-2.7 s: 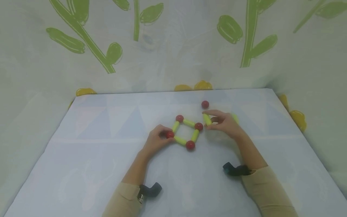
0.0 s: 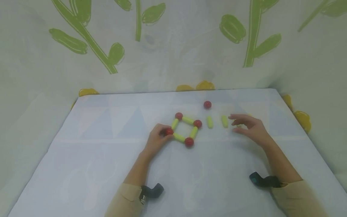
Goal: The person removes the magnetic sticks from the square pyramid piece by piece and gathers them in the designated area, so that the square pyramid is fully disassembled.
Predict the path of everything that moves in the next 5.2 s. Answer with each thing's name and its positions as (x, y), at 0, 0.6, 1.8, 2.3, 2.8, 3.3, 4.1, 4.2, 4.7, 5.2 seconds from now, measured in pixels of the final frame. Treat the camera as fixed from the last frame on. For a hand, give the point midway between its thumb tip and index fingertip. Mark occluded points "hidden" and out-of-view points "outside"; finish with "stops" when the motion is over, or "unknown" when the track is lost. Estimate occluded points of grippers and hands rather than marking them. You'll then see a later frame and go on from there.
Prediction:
red magnetic ball: (189, 142) (189, 142) (192, 144) (192, 136) (208, 117) (220, 103) stops
right hand: (232, 123) (202, 133) (187, 148) (189, 137) (205, 117) (219, 103) (221, 101) (221, 101) (224, 100) (211, 113)

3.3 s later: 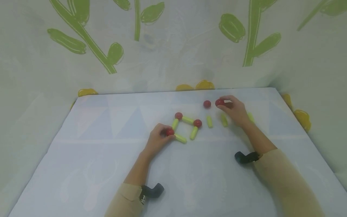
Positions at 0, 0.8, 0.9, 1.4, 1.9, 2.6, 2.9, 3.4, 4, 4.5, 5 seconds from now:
yellow-green magnetic stick: (194, 133) (194, 133) (194, 133) (194, 133) (194, 133) (195, 133) (196, 133) (202, 137) (205, 147) (209, 146) (214, 144)
right hand: (218, 103) (220, 101) (221, 101) (223, 100) (210, 112) (193, 133) (193, 135) (193, 138) (199, 148) (205, 146) (211, 146)

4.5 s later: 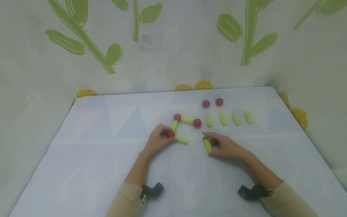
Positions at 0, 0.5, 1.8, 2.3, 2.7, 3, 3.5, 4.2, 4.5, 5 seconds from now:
yellow-green magnetic stick: (182, 140) (182, 140) (185, 142) (185, 142) (185, 144) (191, 146) (190, 149) (205, 147) (216, 142) (230, 140)
right hand: (204, 145) (210, 145) (181, 142) (182, 143) (183, 145) (185, 145) (186, 150) (201, 149) (213, 144) (228, 142)

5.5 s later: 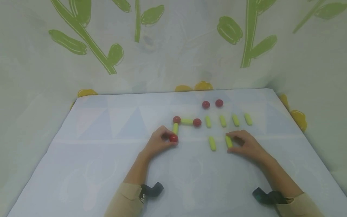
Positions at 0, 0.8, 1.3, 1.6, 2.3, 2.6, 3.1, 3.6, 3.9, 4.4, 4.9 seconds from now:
red magnetic ball: (197, 123) (197, 124) (197, 127) (197, 128) (193, 133) (191, 130) (198, 123) (218, 111) (231, 105) (235, 102) (231, 102)
red magnetic ball: (173, 139) (174, 142) (175, 145) (174, 148) (175, 158) (176, 158) (179, 154) stops
red magnetic ball: (177, 120) (176, 122) (177, 125) (176, 127) (171, 135) stops
yellow-green magnetic stick: (187, 122) (187, 124) (187, 127) (186, 128) (182, 135) (182, 134) (179, 131) stops
yellow-green magnetic stick: (176, 128) (176, 132) (176, 135) (175, 137) (173, 147) (174, 147) stops
left hand: (174, 140) (174, 143) (175, 147) (174, 145) (173, 136) stops
right hand: (226, 143) (209, 134) (192, 127) (191, 130) (187, 134) (188, 131) (195, 123) (216, 111) (230, 104) (234, 100) (230, 101)

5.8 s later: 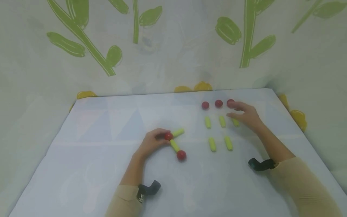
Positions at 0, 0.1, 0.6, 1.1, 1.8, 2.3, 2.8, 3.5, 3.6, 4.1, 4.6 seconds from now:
red magnetic ball: (182, 155) (182, 155) (184, 158) (184, 160) (190, 159) (196, 143) (215, 127) (234, 109) (237, 106) (245, 100) (243, 102)
right hand: (227, 109) (223, 113) (195, 146) (181, 162) (186, 163) (192, 146) (212, 130) (233, 109) (236, 106) (245, 98) (243, 100)

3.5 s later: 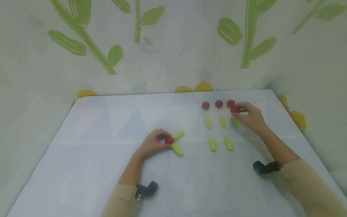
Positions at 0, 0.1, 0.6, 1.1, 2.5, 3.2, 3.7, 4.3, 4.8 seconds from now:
red magnetic ball: (235, 110) (238, 106) (246, 100) stops
red magnetic ball: (169, 140) (169, 140) (169, 140) (169, 140) (171, 142) (173, 148) (174, 148) (173, 147) (173, 145)
yellow-green magnetic stick: (178, 135) (179, 135) (178, 135) (178, 135) (183, 141) (185, 151) (184, 152) (189, 154) (190, 155)
yellow-green magnetic stick: (177, 150) (177, 150) (177, 150) (177, 150) (175, 155) (173, 161) (174, 161) (175, 160) (175, 158)
left hand: (170, 142) (170, 142) (170, 142) (170, 142) (171, 143) (172, 150) stops
right hand: (234, 109) (237, 106) (245, 98) (243, 101) (231, 111) (188, 149) (181, 153) (184, 159) (185, 157)

